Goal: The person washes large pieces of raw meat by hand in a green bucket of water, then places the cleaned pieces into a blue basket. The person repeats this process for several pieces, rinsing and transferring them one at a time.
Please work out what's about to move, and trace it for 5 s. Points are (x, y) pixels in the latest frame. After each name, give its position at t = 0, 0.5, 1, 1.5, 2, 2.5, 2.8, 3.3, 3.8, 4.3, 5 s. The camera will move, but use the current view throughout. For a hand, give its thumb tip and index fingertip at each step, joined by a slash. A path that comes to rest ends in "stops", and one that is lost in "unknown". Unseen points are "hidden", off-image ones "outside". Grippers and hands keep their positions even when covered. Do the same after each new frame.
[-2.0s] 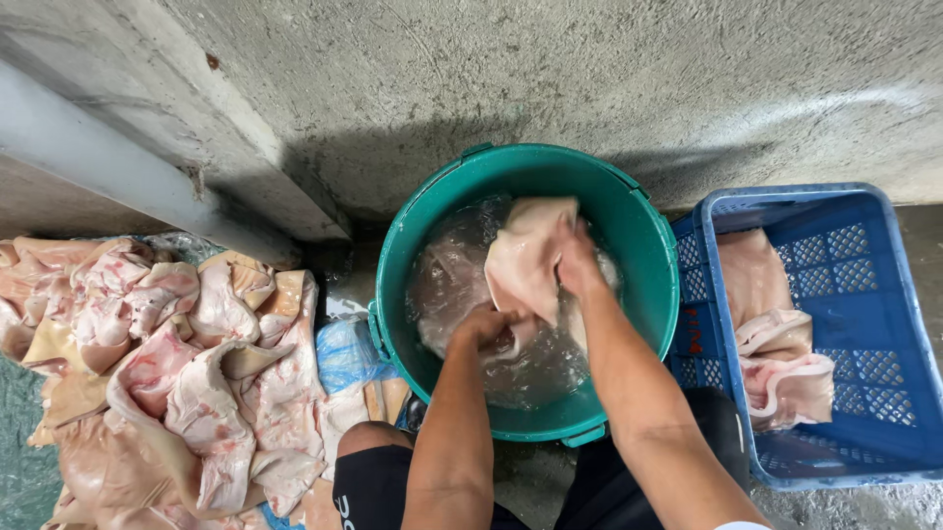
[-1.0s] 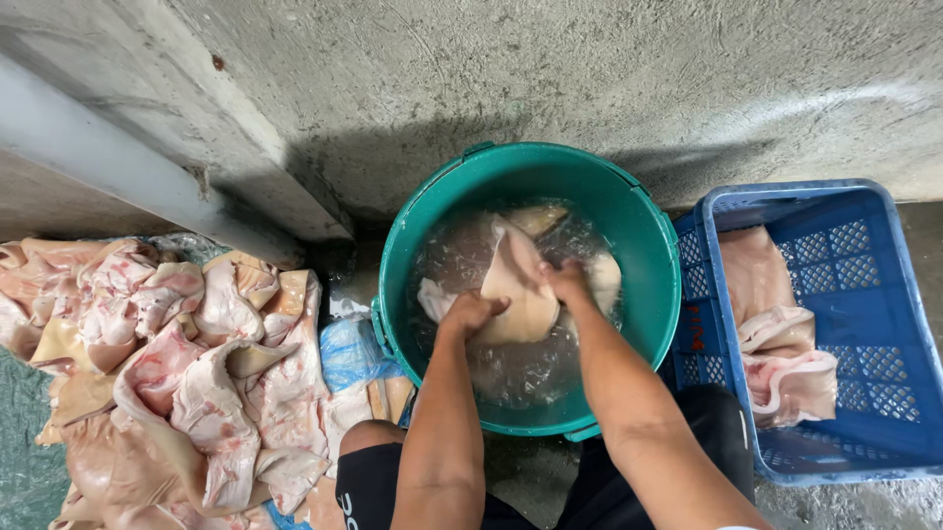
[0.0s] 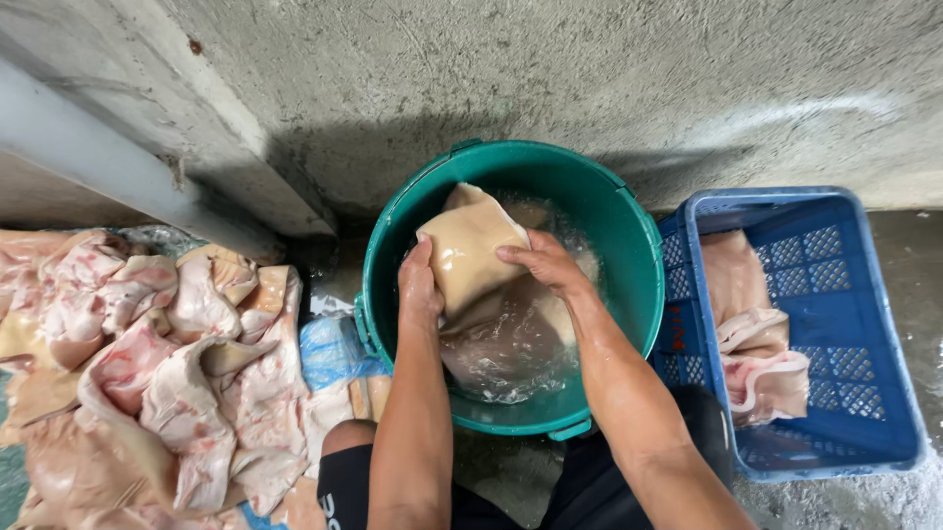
large pale slab of pork skin: (474, 261) (510, 256) (494, 275) (500, 280) (480, 271) (501, 298) (498, 307) (500, 276) (565, 271) (555, 288) (536, 328)
left hand: (427, 233)/(446, 232) (487, 272)/(482, 267) (468, 282)/(472, 287) (478, 260)/(475, 257) (440, 255)/(440, 262) (483, 276)/(461, 268) (491, 277)/(484, 267) (496, 262)/(494, 241) (546, 320)/(534, 254) (525, 297)/(510, 275) (531, 314)/(510, 302)
right hand: (508, 248)/(501, 234) (561, 211)/(559, 213) (510, 252)/(516, 247) (540, 226)/(552, 225) (503, 275)/(503, 269) (511, 337)/(517, 327) (510, 305)/(524, 256) (519, 277)/(517, 243) (592, 262)/(594, 228) (580, 287)/(581, 260) (538, 295)/(566, 284)

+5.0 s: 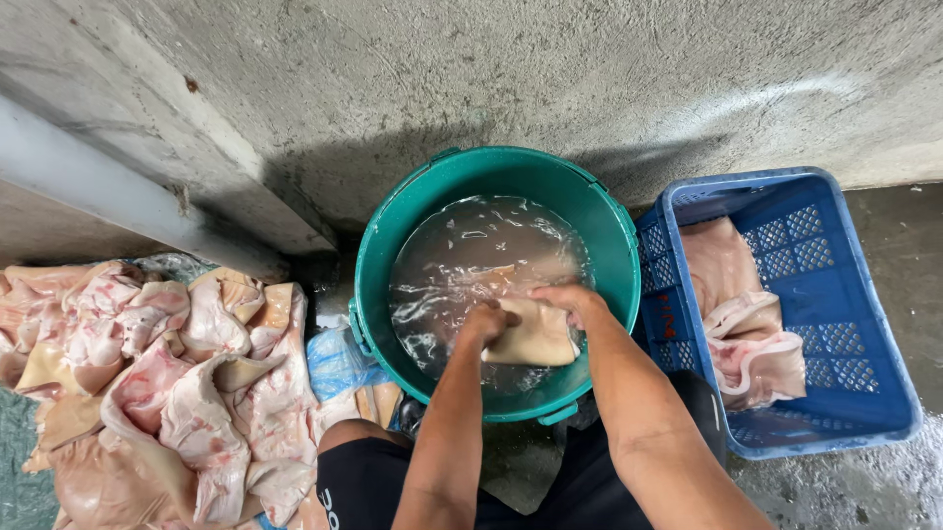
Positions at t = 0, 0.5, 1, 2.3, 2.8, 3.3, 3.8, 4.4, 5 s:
large pale slab of pork skin: (529, 331) (528, 283) (516, 301) outside outside (796, 316) (709, 298) (709, 292) (740, 285)
left hand: (521, 318)/(501, 307) (503, 280)/(508, 267) (523, 278)/(519, 255) (820, 235)/(823, 202) (876, 308)/(879, 286) (744, 295)/(739, 284) (675, 277)/(675, 256) (696, 323)/(711, 285) (758, 265)/(774, 216)
right hand: (528, 299)/(557, 287) (539, 306)/(543, 236) (522, 290)/(522, 236) outside outside (876, 309)/(907, 294) (757, 283)/(780, 268) (731, 288)/(758, 274) (773, 246)/(837, 218)

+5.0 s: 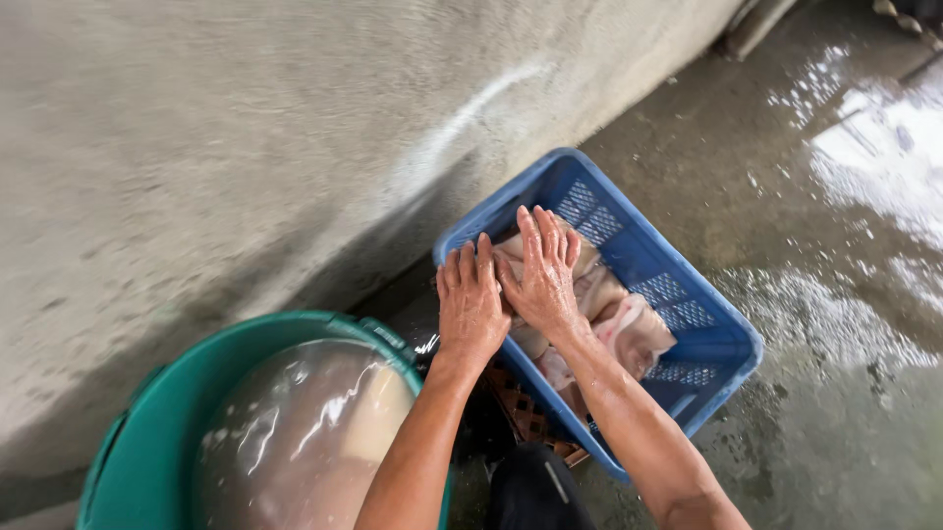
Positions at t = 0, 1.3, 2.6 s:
pale pink piece of pork skin: (376, 417) (381, 455) (379, 456)
left hand: (501, 285)/(480, 237) (297, 472)/(311, 477) (323, 463)/(333, 464)
right hand: (500, 262)/(526, 211) (323, 450)/(332, 423) (339, 441)/(336, 420)

